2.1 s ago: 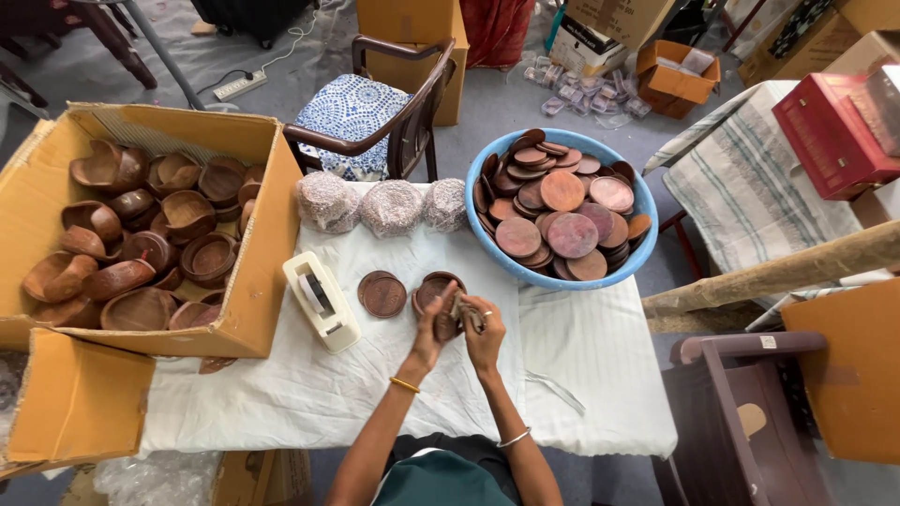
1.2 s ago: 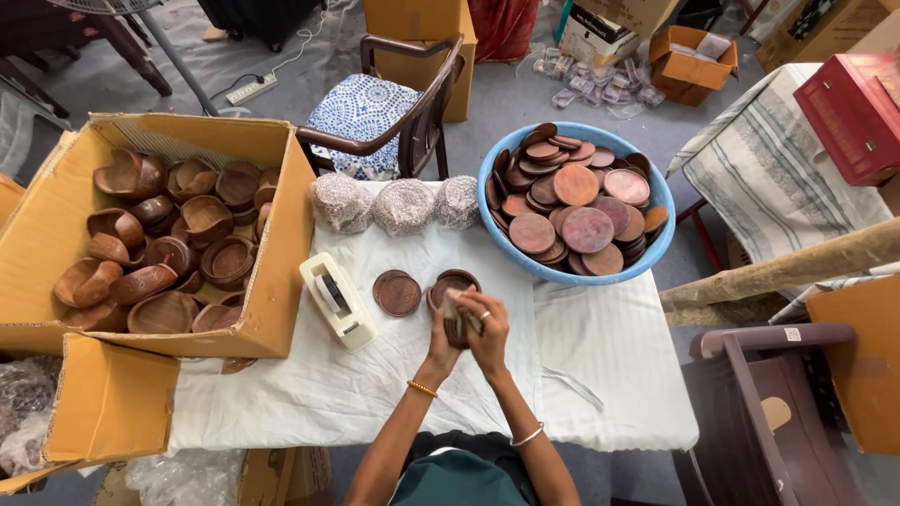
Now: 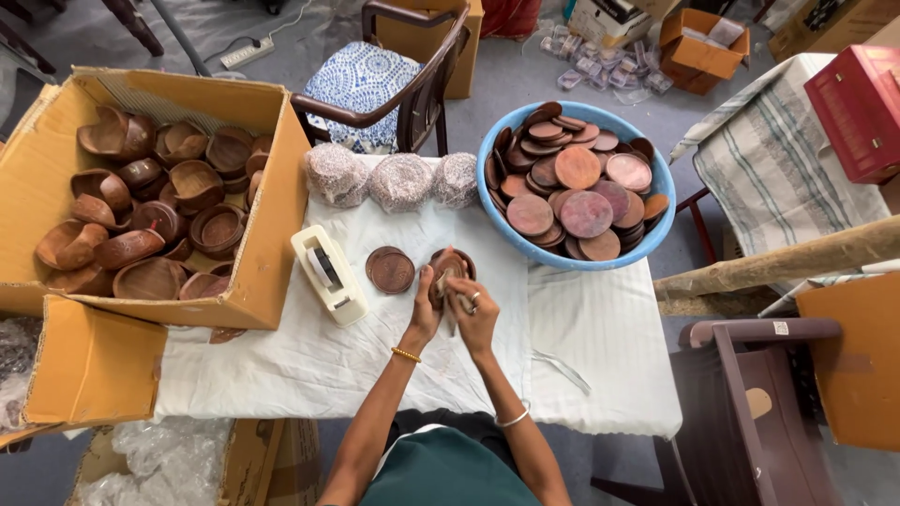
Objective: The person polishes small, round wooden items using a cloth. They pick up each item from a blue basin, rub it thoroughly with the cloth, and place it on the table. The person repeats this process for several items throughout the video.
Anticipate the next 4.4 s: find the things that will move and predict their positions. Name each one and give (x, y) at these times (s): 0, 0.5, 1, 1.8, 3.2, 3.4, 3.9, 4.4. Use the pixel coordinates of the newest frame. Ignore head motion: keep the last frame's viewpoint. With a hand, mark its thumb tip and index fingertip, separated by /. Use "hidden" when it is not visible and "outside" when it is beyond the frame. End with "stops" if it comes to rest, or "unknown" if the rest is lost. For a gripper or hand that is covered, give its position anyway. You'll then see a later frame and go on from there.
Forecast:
carved round wooden coaster: (446, 277) (445, 287) (456, 288) (451, 302) (442, 293) (435, 286) (442, 299) (451, 326)
small beige polishing cloth: (451, 297) (463, 281) (461, 296) (467, 318) (460, 293) (439, 313) (472, 295) (493, 306)
left hand: (427, 265)/(450, 249) (431, 264)/(457, 251) (437, 265)/(467, 254) (420, 266)/(450, 251) (428, 269)/(456, 258) (414, 266)/(444, 252) (421, 275)/(447, 259) (437, 296)/(446, 297)
right hand: (454, 286)/(455, 273) (459, 280)/(464, 261) (454, 286)/(457, 273) (452, 310)/(451, 301) (457, 277)/(458, 271) (435, 303)/(432, 295) (466, 284)/(469, 277) (493, 285)/(495, 280)

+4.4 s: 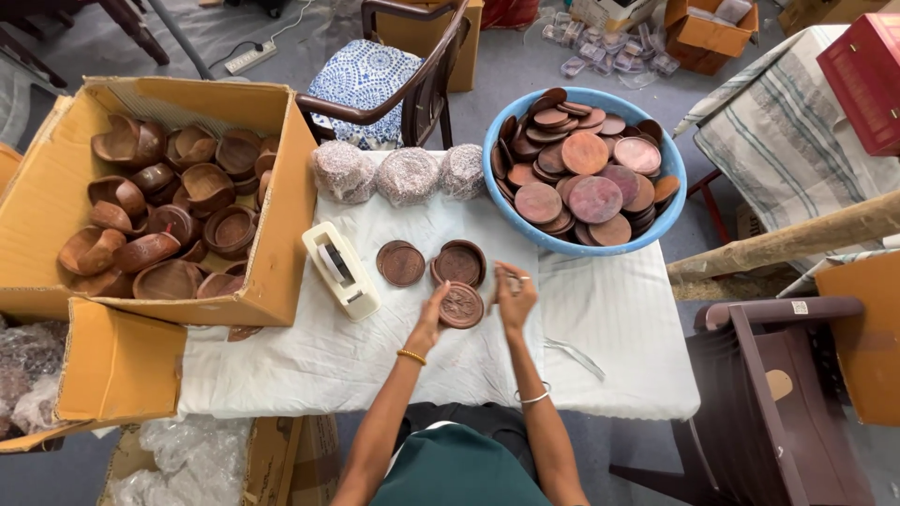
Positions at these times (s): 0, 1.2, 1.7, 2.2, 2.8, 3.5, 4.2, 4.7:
carved round wooden coaster: (460, 305) (461, 252) stops
dark round wooden coaster: (401, 263) (402, 260) (439, 284) (466, 273) (445, 288) (427, 287) (424, 293) (423, 278)
small beige polishing cloth: (502, 288) (528, 312) (450, 258) (460, 282) (463, 286) (442, 282) (434, 277) (424, 265)
left hand: (446, 282)/(455, 283) (416, 283)/(402, 255) (434, 278)/(437, 270) (418, 272)/(445, 268) (417, 280)/(453, 275) (394, 278)/(432, 265) (394, 284)/(434, 268) (401, 260)/(436, 245)
right hand: (500, 267)/(502, 262) (532, 294)/(534, 293) (444, 289)/(437, 268) (430, 297)/(433, 263) (421, 306)/(424, 271) (419, 307)/(416, 280) (432, 296)/(433, 270) (422, 299)/(419, 274)

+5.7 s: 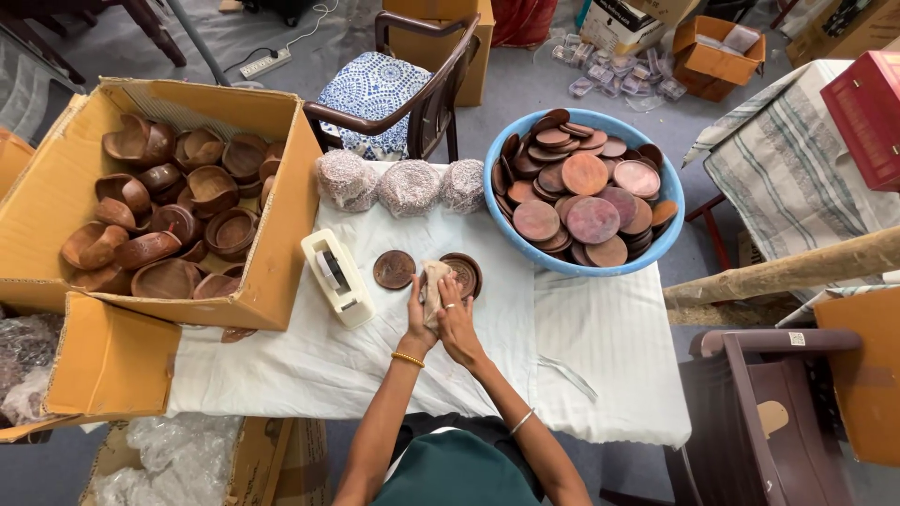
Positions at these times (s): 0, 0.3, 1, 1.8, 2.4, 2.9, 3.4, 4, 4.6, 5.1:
dark round wooden coaster: (426, 295) (435, 285) (438, 289) (445, 287) (445, 292) (450, 294) (444, 302) (444, 282) stops
small beige polishing cloth: (436, 287) (445, 280) (445, 291) (463, 277) (457, 274) (460, 283) (445, 294) (434, 299) (444, 286) (455, 285)
left hand: (410, 276)/(450, 272) (436, 285)/(462, 270) (425, 288)/(462, 281) (401, 277)/(454, 271) (423, 284)/(448, 274) (435, 288)/(460, 283) (427, 288)/(453, 281) (413, 283)/(445, 278) (424, 289)/(438, 277) (424, 291)/(438, 280)
right hand: (437, 308)/(441, 278) (446, 290)/(453, 259) (443, 286)/(444, 276) (465, 290)/(467, 268) (459, 285)/(460, 258) (461, 283)/(457, 265) (445, 303)/(438, 285) (432, 322)/(431, 292) (439, 305)/(444, 274) (446, 302)/(464, 274)

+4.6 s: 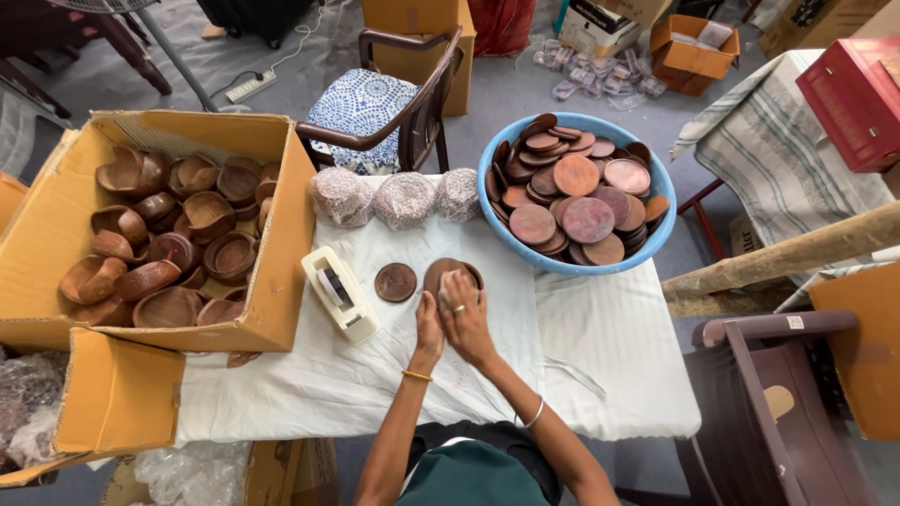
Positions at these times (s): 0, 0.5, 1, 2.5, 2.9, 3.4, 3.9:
small beige polishing cloth: (449, 291) (459, 290) (467, 283) (459, 310) (456, 301) (469, 303) (453, 298)
left hand: (428, 296)/(441, 283) (428, 297)/(441, 286) (455, 304)/(458, 288) (430, 300)/(438, 290) (454, 309)/(456, 302) (445, 296)/(444, 281) (447, 311)/(448, 290)
right hand: (445, 310)/(448, 279) (452, 307)/(467, 278) (466, 273)/(459, 273) (476, 290)/(470, 285) (444, 299)/(447, 292) (485, 282)/(481, 276) (446, 303)/(448, 289)

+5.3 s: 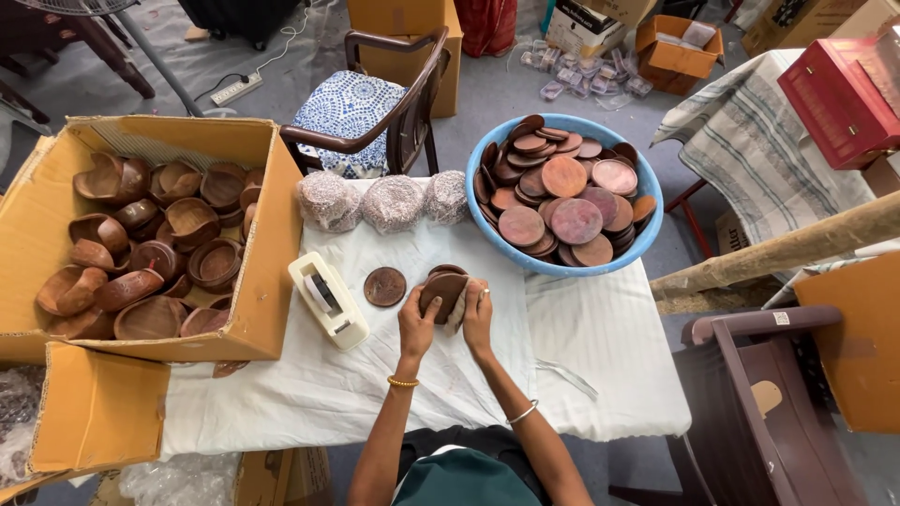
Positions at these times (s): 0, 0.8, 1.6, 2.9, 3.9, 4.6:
dark round wooden coaster: (442, 295) (440, 306) (442, 303) (403, 306) (436, 300) (429, 298)
small beige polishing cloth: (460, 306) (457, 303) (465, 314) (430, 325) (454, 304) (445, 311)
left hand: (441, 296)/(436, 285) (442, 308)/(440, 295) (432, 301)/(429, 291) (378, 297)/(388, 280) (411, 279)/(445, 270) (401, 280)/(438, 268)
right hand: (475, 283)/(462, 280) (459, 287)/(448, 286) (469, 282)/(458, 283) (429, 330)/(423, 309) (449, 309)/(451, 300) (439, 313)/(442, 300)

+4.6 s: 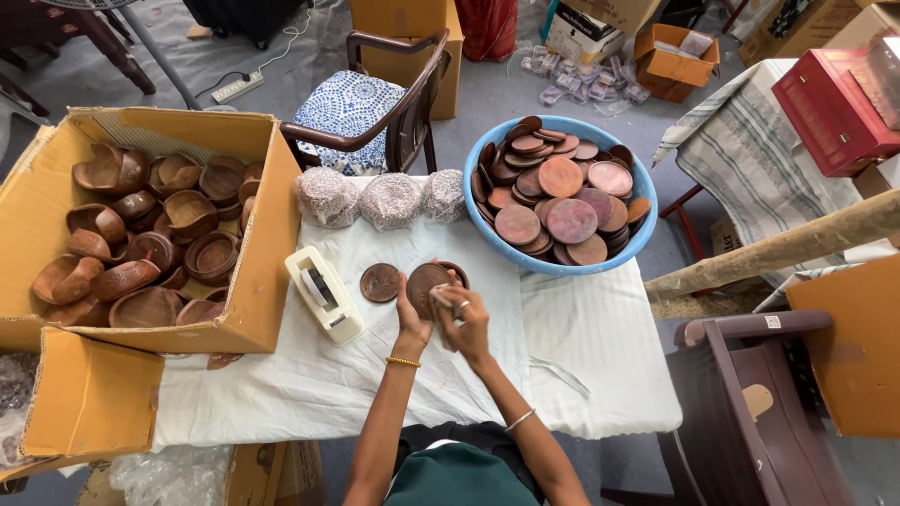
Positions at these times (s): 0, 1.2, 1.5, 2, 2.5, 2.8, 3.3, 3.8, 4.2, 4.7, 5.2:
small beige polishing cloth: (444, 302) (449, 303) (453, 285) (452, 285) (456, 284) (450, 289) (468, 303) (476, 313) (468, 317) (458, 325) (453, 306)
left hand: (401, 272)/(438, 260) (406, 273)/(440, 262) (418, 277)/(445, 269) (416, 276)/(447, 267) (425, 277)/(451, 271) (427, 276)/(445, 270) (427, 274)/(455, 269) (428, 277)/(456, 266) (427, 275)/(451, 264) (415, 271)/(438, 260) (416, 274)/(457, 265)
right hand: (438, 304)/(441, 291) (446, 307)/(444, 290) (453, 285)/(453, 267) (453, 287)/(451, 269) (458, 289)/(454, 272) (452, 294)/(448, 277) (464, 288)/(462, 272) (468, 292)/(465, 278) (457, 309)/(455, 302) (444, 318)/(449, 311) (446, 290)/(452, 286)

